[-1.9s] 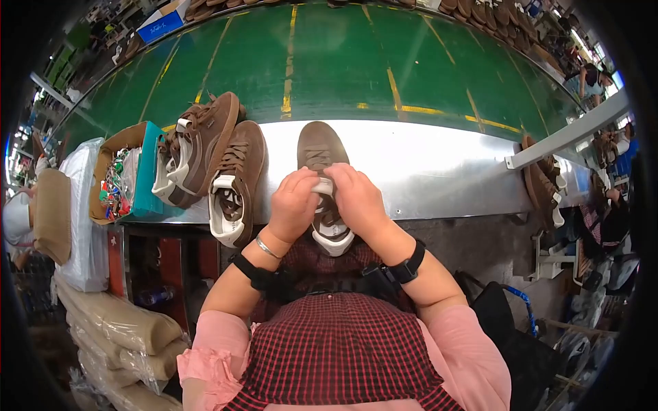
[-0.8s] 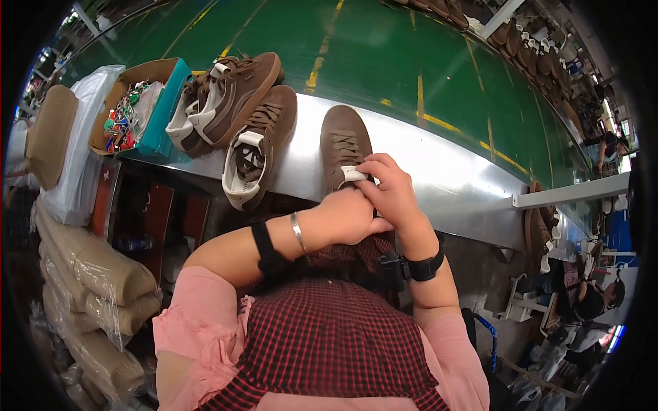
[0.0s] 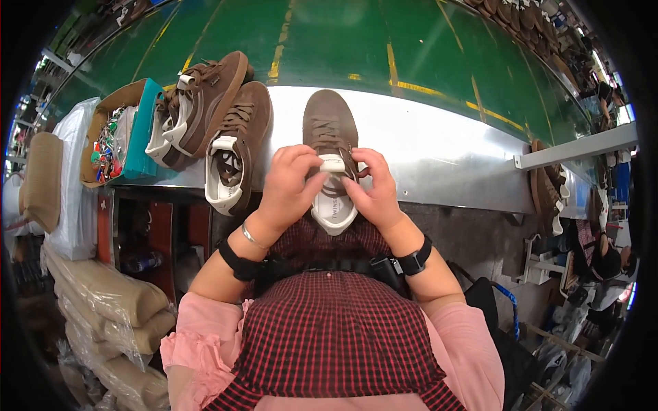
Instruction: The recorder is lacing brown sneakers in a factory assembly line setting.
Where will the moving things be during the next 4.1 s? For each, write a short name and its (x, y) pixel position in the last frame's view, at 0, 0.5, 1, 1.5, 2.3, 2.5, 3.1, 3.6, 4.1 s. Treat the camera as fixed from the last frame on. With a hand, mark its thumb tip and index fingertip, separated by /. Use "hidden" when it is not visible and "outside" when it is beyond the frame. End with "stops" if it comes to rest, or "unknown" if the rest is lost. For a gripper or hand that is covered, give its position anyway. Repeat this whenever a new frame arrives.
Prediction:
brown sneaker with white collar: (331, 156) (327, 156) (325, 156) (329, 156) (327, 141) (329, 146) (334, 149) (333, 147) (332, 145)
left hand: (323, 177)/(321, 165) (350, 186)/(354, 178) (348, 178)/(347, 180) (351, 198)/(346, 198) (336, 153)/(339, 140) (285, 144)/(276, 121) (156, 131)/(155, 131) (147, 134)/(149, 134) (143, 132)/(145, 132)
right hand: (349, 179)/(353, 162) (353, 172)/(355, 164) (354, 172)/(352, 168) (357, 170)/(356, 165) (358, 154)/(353, 127) (353, 153)/(353, 129) (358, 152)/(363, 136) stops

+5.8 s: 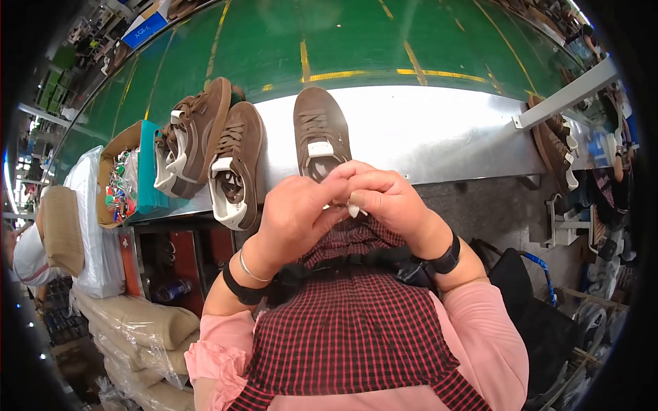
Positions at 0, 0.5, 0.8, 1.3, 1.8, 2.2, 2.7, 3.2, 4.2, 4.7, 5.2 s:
small white tag: (353, 210) (345, 200) (334, 193) (335, 187) (344, 187) (351, 200) (351, 205) (356, 202) hidden hidden hidden
left hand: (338, 208)/(342, 185) (338, 193)/(337, 187) (326, 182)/(322, 177) (331, 199)/(331, 189) (329, 192)/(329, 189) (335, 216)/(335, 206) (332, 216)/(339, 207) (331, 215)/(343, 204) (315, 144)/(317, 137) (318, 142)/(321, 139) (312, 150)/(313, 148)
right hand: (350, 199)/(334, 195) (340, 199)/(333, 190) (336, 191)/(327, 186) (343, 178)/(333, 180) (344, 190)/(336, 176) (353, 207)/(342, 185) (356, 207)/(339, 193) (353, 209)/(348, 195) (344, 145)/(346, 140) (349, 143)/(345, 139) (335, 155)/(332, 149)

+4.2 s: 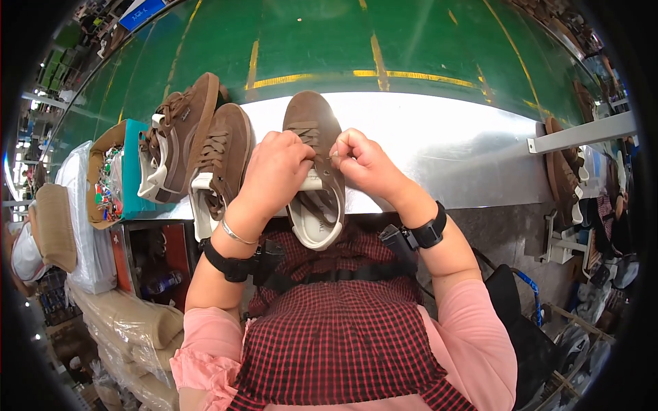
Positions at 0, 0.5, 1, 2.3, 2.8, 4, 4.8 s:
left hand: (305, 160)/(308, 152) (309, 156)/(313, 154) (301, 165)/(303, 163) (307, 158)/(307, 154) (307, 164)/(309, 159) (313, 178)/(311, 169) (316, 175)/(315, 166)
right hand: (339, 161)/(342, 156) (344, 161)/(340, 156) (328, 171)/(324, 165) (322, 158)/(322, 154) (324, 171)/(329, 170) (335, 180)/(340, 178) (334, 174)/(331, 166)

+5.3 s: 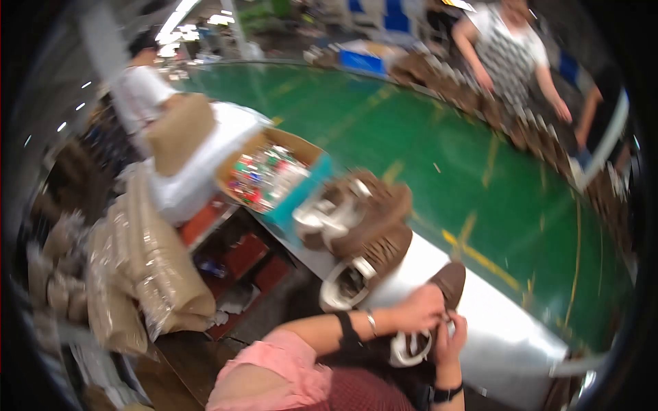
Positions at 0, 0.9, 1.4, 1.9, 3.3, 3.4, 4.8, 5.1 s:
brown sneaker with white collar: (432, 311) (439, 298) (423, 296) (421, 298) (422, 298) (423, 295) (427, 295) (429, 296)
left hand: (435, 319)/(435, 312) (443, 287)/(450, 282) (410, 303)/(415, 287) (405, 296)/(416, 278) (418, 293)/(414, 274) (416, 289)/(413, 271) (417, 293)/(416, 275) (417, 294)/(417, 277)
right hand: (442, 320)/(446, 314) (460, 298)/(463, 290) (429, 354)/(435, 343) unknown

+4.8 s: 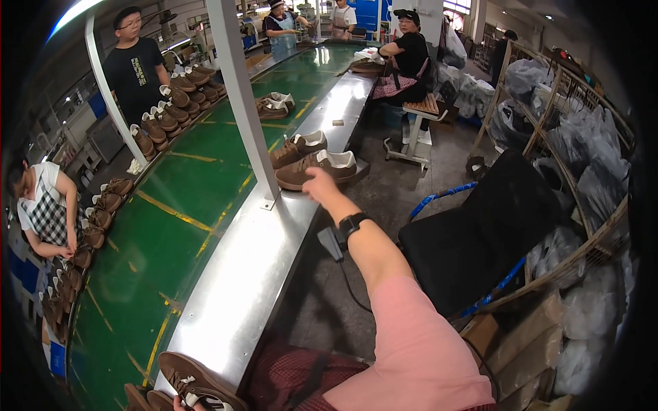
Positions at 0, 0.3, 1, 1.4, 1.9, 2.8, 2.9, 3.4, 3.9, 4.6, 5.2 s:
brown sneaker with white collar: (195, 384) (195, 383) (186, 370) (180, 363) (181, 365) (196, 382) (196, 382) (204, 383) (202, 378) (201, 386) (198, 381)
brown sneaker with white collar: (159, 402) (159, 402) (159, 402) (159, 402) (159, 402) (159, 402) (159, 402) (159, 402) (159, 402) (159, 402) outside
left hand: (190, 397)/(181, 394) (191, 397)/(181, 394) (187, 391)/(174, 385) (195, 391)/(184, 385) (191, 391)/(181, 387) (192, 393)/(183, 389) (192, 393)/(181, 390) (191, 393)/(175, 387) (195, 388)/(177, 381) (204, 394)/(185, 393) outside
right hand: (303, 188)/(305, 171) (272, 250)/(267, 245) (200, 351)/(188, 352) (236, 308)/(228, 304) (234, 309)/(229, 306) (234, 309)/(231, 308) (235, 309)/(231, 307) (238, 306)/(234, 303) (215, 383)/(189, 373) (213, 363)/(192, 351) (203, 361)/(187, 359)

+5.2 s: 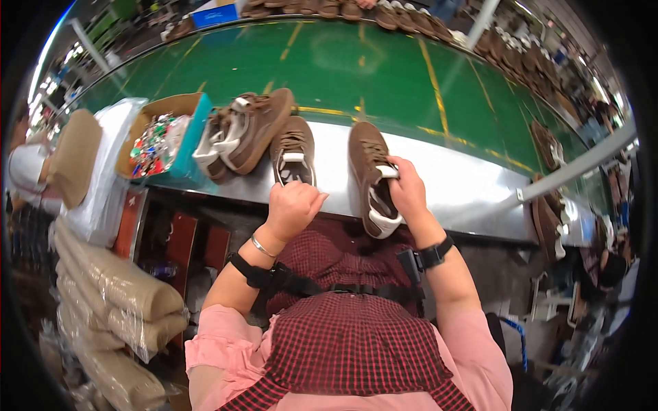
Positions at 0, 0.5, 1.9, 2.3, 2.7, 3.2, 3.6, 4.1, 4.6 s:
brown sneaker with white collar: (374, 177) (396, 176) (399, 169) (399, 169) (399, 169) (399, 169) (396, 176) stops
brown sneaker with white collar: (293, 164) (364, 166) (354, 175) (351, 178) (349, 178) (351, 183) (356, 181) (347, 185) (348, 183)
left hand: (324, 197)/(312, 202) (357, 238)/(354, 235) (334, 188)/(330, 185) (333, 187)/(331, 182) (332, 186)/(330, 182) (328, 189)/(326, 186) (373, 185)/(372, 177) (382, 188)/(370, 181) (379, 183)/(372, 177)
right hand: (395, 177)/(390, 159) (410, 182)/(408, 167) (345, 208)/(345, 208) (345, 204)/(349, 203) (342, 205)/(342, 206) (393, 213)/(389, 204) (403, 191)/(413, 164) (396, 174)/(398, 175) (384, 179)/(383, 176)

